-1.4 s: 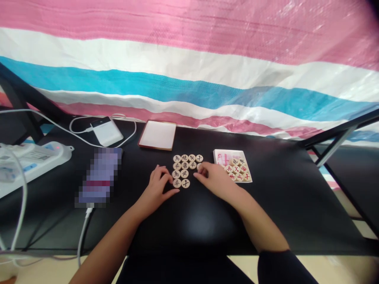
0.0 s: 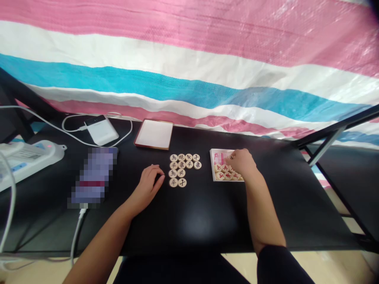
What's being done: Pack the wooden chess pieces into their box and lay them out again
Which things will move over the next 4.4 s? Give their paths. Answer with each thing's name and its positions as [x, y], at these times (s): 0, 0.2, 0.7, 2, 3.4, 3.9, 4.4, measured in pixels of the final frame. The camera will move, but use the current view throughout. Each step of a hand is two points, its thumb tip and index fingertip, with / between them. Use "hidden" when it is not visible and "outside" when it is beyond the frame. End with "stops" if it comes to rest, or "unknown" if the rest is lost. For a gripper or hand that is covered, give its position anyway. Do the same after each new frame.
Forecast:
round wooden chess piece, black character: hidden [233, 156] [220, 155] [189, 175] stops
left hand: [163, 178]/[164, 176] [164, 178]/[164, 176] [165, 179]/[165, 176] [165, 179]/[165, 176] [164, 179]/[164, 176] [169, 185]/[165, 175] [166, 182]/[165, 175]
right hand: [227, 159]/[231, 158] [225, 155]/[228, 154] [218, 158]/[218, 155] [192, 178]/[190, 173] [193, 177]/[192, 172] [232, 156]/[233, 152] [234, 166]/[233, 159]

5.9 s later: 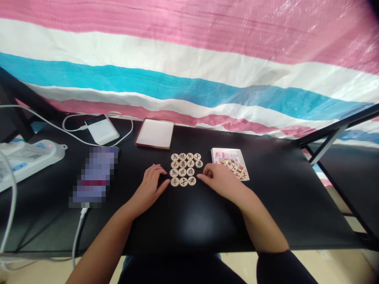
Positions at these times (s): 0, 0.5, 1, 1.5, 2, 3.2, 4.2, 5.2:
round wooden chess piece, black character: hidden [225, 158] [212, 164] [206, 170] [207, 171] [200, 171] stops
round wooden chess piece, black character: hidden hidden hidden hidden hidden hidden [213, 170] [200, 180]
left hand: [168, 181]/[167, 175] [168, 180]/[167, 175] [168, 181]/[167, 174] [168, 181]/[167, 175] [168, 181]/[167, 175] [168, 180]/[167, 175] [168, 181]/[168, 175] [175, 163]/[165, 147]
right hand: [200, 174]/[205, 177] [222, 159]/[223, 159] [214, 167]/[214, 165] [203, 174]/[206, 170] [209, 173]/[208, 170] [202, 175]/[205, 175] [215, 170]/[214, 168] [203, 165]/[207, 154]

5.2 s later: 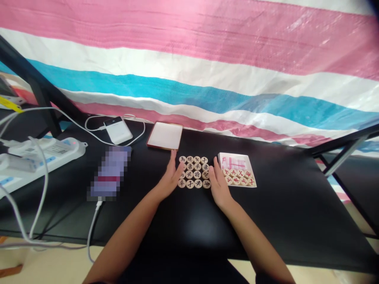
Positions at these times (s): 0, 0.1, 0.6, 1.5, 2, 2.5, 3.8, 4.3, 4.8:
round wooden chess piece, red character: hidden hidden hidden [227, 172] [227, 171] [182, 160] stops
round wooden chess piece, red character: hidden hidden hidden hidden hidden hidden [233, 168] [218, 164] [192, 161]
left hand: [183, 165]/[174, 149] [183, 163]/[176, 149] [185, 163]/[180, 150] [167, 165]/[169, 166] [168, 166]/[171, 167] stops
right hand: [210, 168]/[214, 158] [212, 165]/[212, 157] [213, 166]/[210, 158] [225, 174]/[227, 169] [227, 171]/[227, 167] [181, 159]/[183, 159] [232, 166]/[234, 169] [217, 163]/[218, 157] [190, 160]/[193, 157]

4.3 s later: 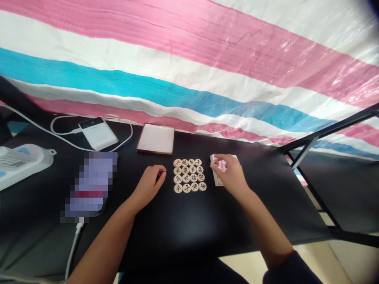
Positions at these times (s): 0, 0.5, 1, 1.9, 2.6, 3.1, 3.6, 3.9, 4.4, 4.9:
round wooden chess piece, red character: [213, 166] [187, 164] [185, 164] stops
round wooden chess piece, red character: hidden hidden hidden hidden [220, 163] [193, 162] stops
round wooden chess piece, red character: hidden hidden hidden hidden hidden hidden hidden [240, 174] [209, 163] [199, 161]
right hand: [213, 165]/[213, 159] [187, 164]/[189, 161] [190, 169]/[189, 165] [197, 159]/[201, 155] [220, 164]/[221, 162] [198, 161]/[198, 155] [230, 171]/[230, 168] [239, 173]/[236, 171] [214, 164]/[212, 159] [204, 162]/[204, 153]

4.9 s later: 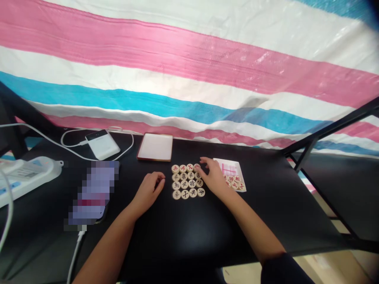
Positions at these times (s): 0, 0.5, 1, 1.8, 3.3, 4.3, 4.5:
round wooden chess piece, red character: [175, 169] [175, 169] [175, 169] [173, 206] stops
round wooden chess piece, red character: [183, 168] [183, 168] [183, 168] [184, 168] [185, 205] stops
round wooden chess piece, red character: [190, 167] [190, 167] [190, 167] hidden [191, 167] [193, 202] [194, 203]
left hand: [164, 180]/[165, 179] [165, 181]/[165, 179] [165, 180]/[165, 175] [175, 209]/[176, 201] [156, 198]/[157, 197] [159, 199]/[160, 198] [159, 199]/[160, 198]
right hand: [201, 167]/[201, 159] [228, 188]/[226, 182] [221, 179]/[222, 173] [183, 170]/[182, 164] [188, 167]/[189, 163] [191, 208]/[193, 199] [193, 211]/[194, 201]

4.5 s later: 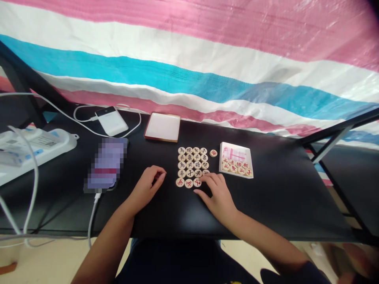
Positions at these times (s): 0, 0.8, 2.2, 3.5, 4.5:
round wooden chess piece, red character: [213, 153] [212, 153] [206, 182] stops
left hand: [164, 175]/[165, 175] [165, 177]/[166, 177] [179, 187]/[177, 181] [182, 188]/[177, 181] [165, 179]/[165, 180]
right hand: [196, 189]/[197, 181] [213, 152]/[213, 152] [206, 187]/[209, 184] [201, 186]/[207, 185] [226, 168]/[227, 165]

